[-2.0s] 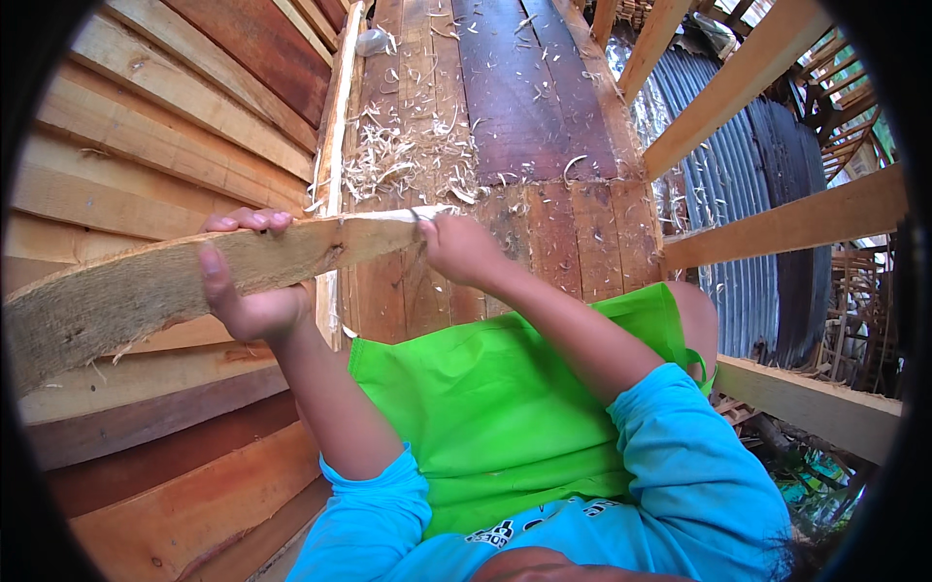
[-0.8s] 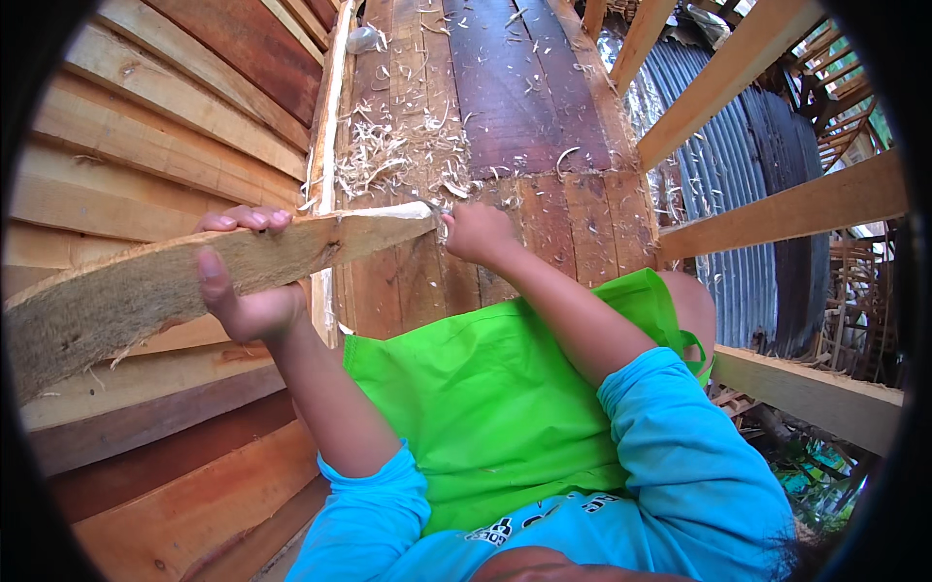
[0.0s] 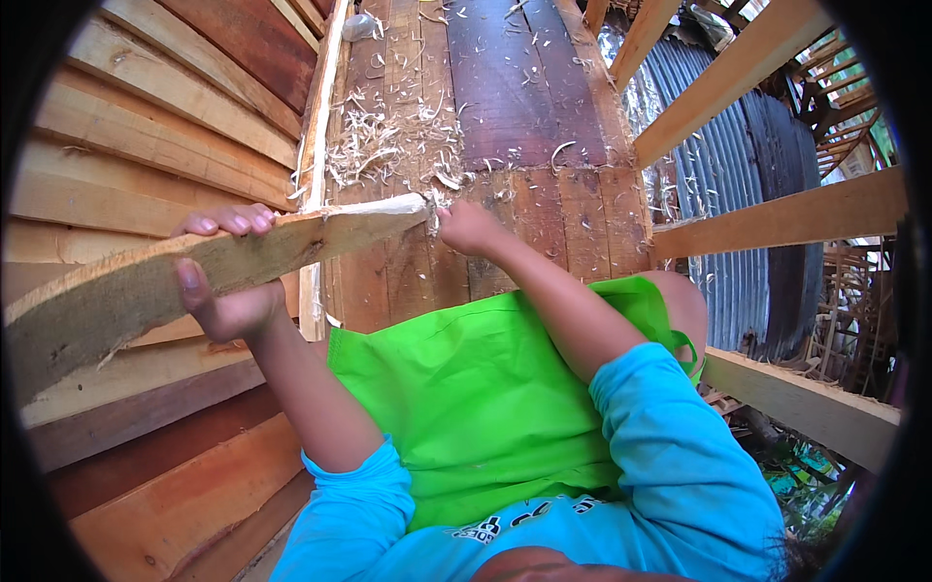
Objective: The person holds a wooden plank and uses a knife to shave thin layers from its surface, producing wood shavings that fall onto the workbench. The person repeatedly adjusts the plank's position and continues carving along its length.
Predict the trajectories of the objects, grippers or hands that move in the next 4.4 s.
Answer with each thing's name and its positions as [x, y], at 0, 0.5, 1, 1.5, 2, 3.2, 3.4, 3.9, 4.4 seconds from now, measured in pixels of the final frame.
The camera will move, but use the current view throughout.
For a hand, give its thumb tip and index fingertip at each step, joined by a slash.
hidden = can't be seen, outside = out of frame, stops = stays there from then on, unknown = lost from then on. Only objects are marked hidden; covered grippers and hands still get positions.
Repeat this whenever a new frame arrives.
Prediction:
long tapered wooden plank: [213, 271] [211, 277] [209, 283] [210, 282] [206, 279] [196, 277] [191, 276] [181, 287] [180, 296]
long metal knife: [434, 205] [426, 208] [419, 210] [404, 212] [430, 209] [423, 210] [433, 208] [425, 175] [428, 197]
left hand: [178, 281]/[204, 233] [181, 296]/[208, 241] [187, 308]/[216, 248] [181, 305]/[211, 249] [188, 299]/[216, 242] [189, 283]/[217, 235] [180, 276]/[208, 234] [151, 279]/[179, 240] [146, 293]/[172, 250]
right hand: [414, 215]/[427, 235] [419, 209]/[436, 225] [426, 215]/[442, 229] [410, 215]/[423, 232] [425, 209]/[439, 229] [428, 213]/[445, 231] [436, 213]/[455, 228] [450, 184]/[460, 195] [454, 208]/[452, 220]

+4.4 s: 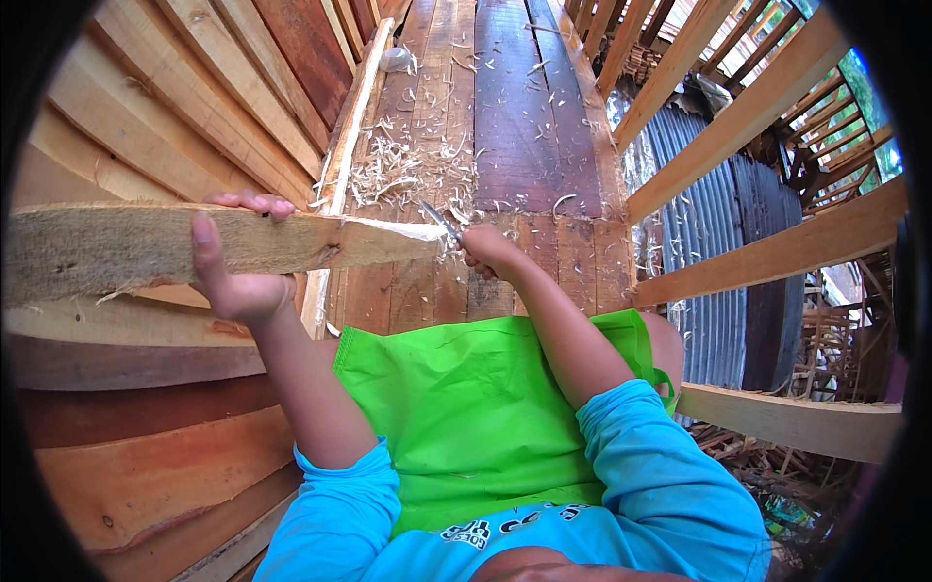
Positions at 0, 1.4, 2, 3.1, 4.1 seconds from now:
long tapered wooden plank: [226, 243] [217, 237] [173, 227] [162, 214] [189, 221]
long metal knife: [444, 224] [498, 207] [606, 147] [400, 78] [458, 227]
left hand: [194, 228]/[229, 199] [201, 224]/[235, 195] [216, 212]/[239, 202] [224, 207]/[242, 200] [226, 201]/[252, 192]
right hand: [466, 238]/[462, 249] [500, 189]/[504, 222] [606, 147]/[587, 174] [403, 101]/[432, 114] [445, 245]/[454, 260]

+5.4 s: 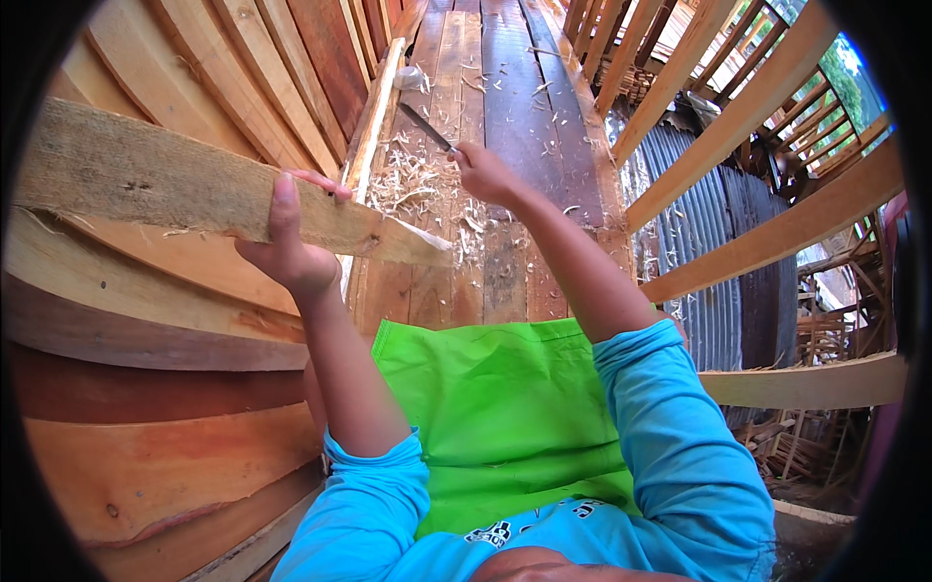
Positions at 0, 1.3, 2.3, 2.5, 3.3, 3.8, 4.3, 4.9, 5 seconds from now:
long tapered wooden plank: [245, 198] [268, 231] [268, 233] [273, 231] [278, 223] [269, 222] [275, 223] [278, 219] [273, 225]
long metal knife: [434, 135] [471, 279] [496, 245] [531, 269] [468, 196] [490, 190] [476, 142] [476, 242] [506, 228]
left hand: [282, 181]/[297, 177] [221, 210]/[255, 190] [223, 214]/[256, 194] [226, 211]/[264, 188] [239, 204]/[277, 185] [240, 206]/[276, 183] [250, 202]/[281, 185] [267, 197]/[291, 183] [264, 198]/[286, 186]
right hand: [447, 160]/[453, 163] [486, 253]/[475, 250] [515, 231]/[504, 222] [539, 240]/[526, 235] [487, 175]/[478, 170] [499, 168]/[495, 166] [496, 166]/[497, 159] [489, 254]/[494, 248] [501, 251]/[505, 246]

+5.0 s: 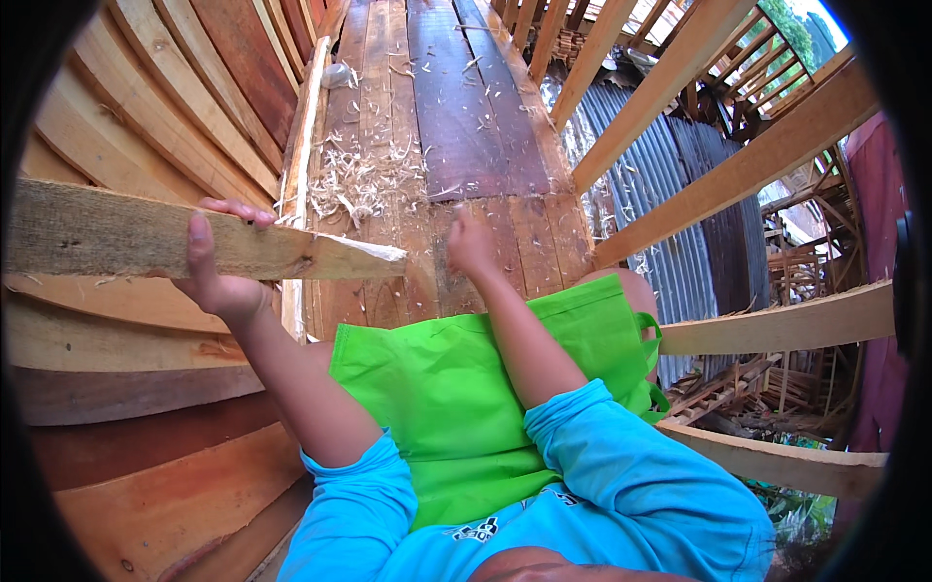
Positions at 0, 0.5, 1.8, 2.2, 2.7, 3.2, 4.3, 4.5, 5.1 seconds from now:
long tapered wooden plank: [213, 244] [216, 243] [225, 236] [206, 251] [216, 246] [220, 239] [217, 232] [215, 228] [207, 226]
long metal knife: [460, 207] [485, 225] [499, 236] [499, 193] [444, 204] [479, 163] [450, 176] [452, 171] [508, 205]
right hand: [457, 231]/[462, 225] [456, 247]/[476, 231] [466, 251]/[482, 240] [498, 207]/[503, 212] [472, 208]/[469, 199] [487, 182]/[487, 180] [452, 190]/[452, 189] [448, 187]/[449, 186] [469, 223]/[474, 226]

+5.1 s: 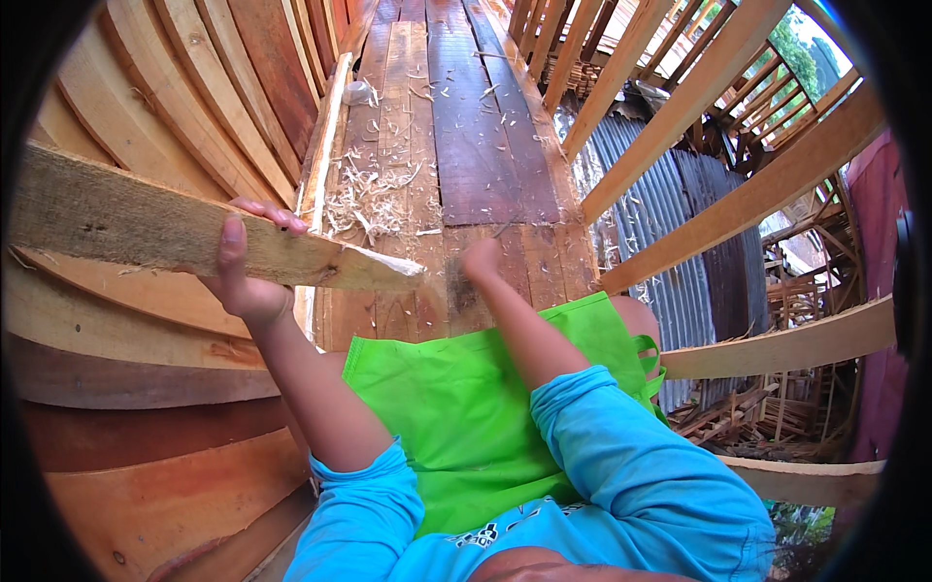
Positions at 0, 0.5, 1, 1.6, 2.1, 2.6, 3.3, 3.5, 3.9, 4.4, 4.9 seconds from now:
long tapered wooden plank: [224, 242] [216, 252] [209, 271] [214, 260] [221, 261] [219, 262] [222, 257] [225, 249] [224, 227] [233, 220] [230, 229]
long metal knife: [499, 233] [439, 257] [397, 256] [427, 305] [434, 276] [407, 227] [448, 213] [445, 224] [392, 234] [363, 246] [347, 251]
left hand: [224, 229]/[250, 209] [213, 236]/[238, 215] [192, 254]/[220, 230] [204, 249]/[232, 226] [196, 252]/[226, 225] [198, 254]/[228, 227] [207, 235]/[229, 219] [216, 224]/[236, 211] [227, 205]/[242, 198] [253, 208]/[247, 197] [273, 216]/[262, 200]
right hand: [462, 251]/[466, 253] [435, 267]/[440, 273] [413, 277]/[409, 275] [452, 277]/[445, 275] [454, 248]/[448, 247] [431, 204]/[424, 205] [444, 225]/[449, 234] [439, 254]/[443, 260] [402, 256]/[406, 262] [382, 270]/[390, 278] [380, 264]/[390, 275]

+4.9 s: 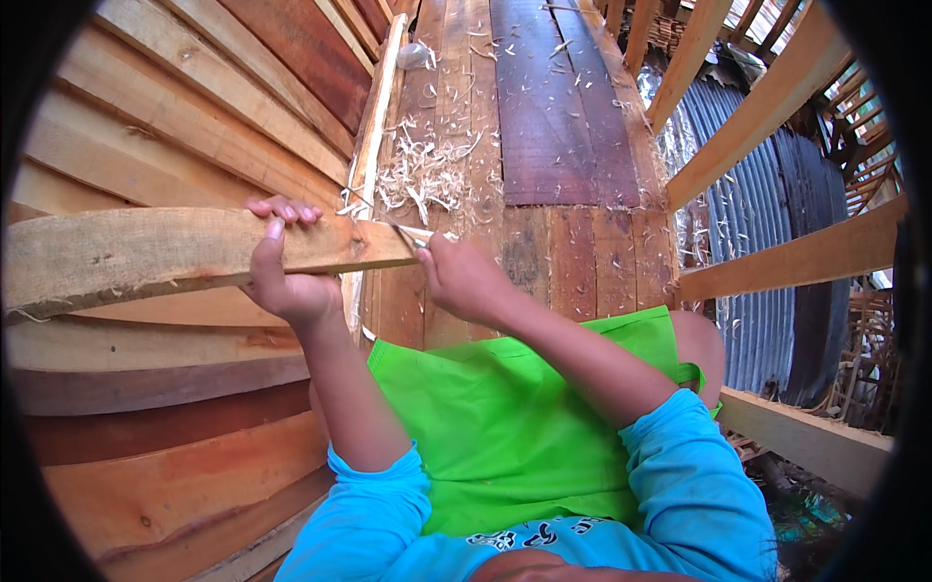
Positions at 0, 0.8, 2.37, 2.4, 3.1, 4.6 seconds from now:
long tapered wooden plank: [230, 246] [236, 234] [250, 238] [247, 242] [243, 254] [235, 247]
long metal knife: [399, 231] [445, 235] [449, 238] [446, 240] [448, 240] [451, 251]
left hand: [274, 228]/[266, 207] [283, 221]/[273, 200] [279, 217]/[268, 197] [279, 219]/[267, 199] [266, 242]/[254, 214] [290, 244]/[276, 201]
right hand: [433, 248]/[448, 259] [450, 248]/[461, 256] [460, 253]/[471, 257] [459, 256]/[471, 260] [464, 255]/[476, 253] [459, 265]/[469, 265]

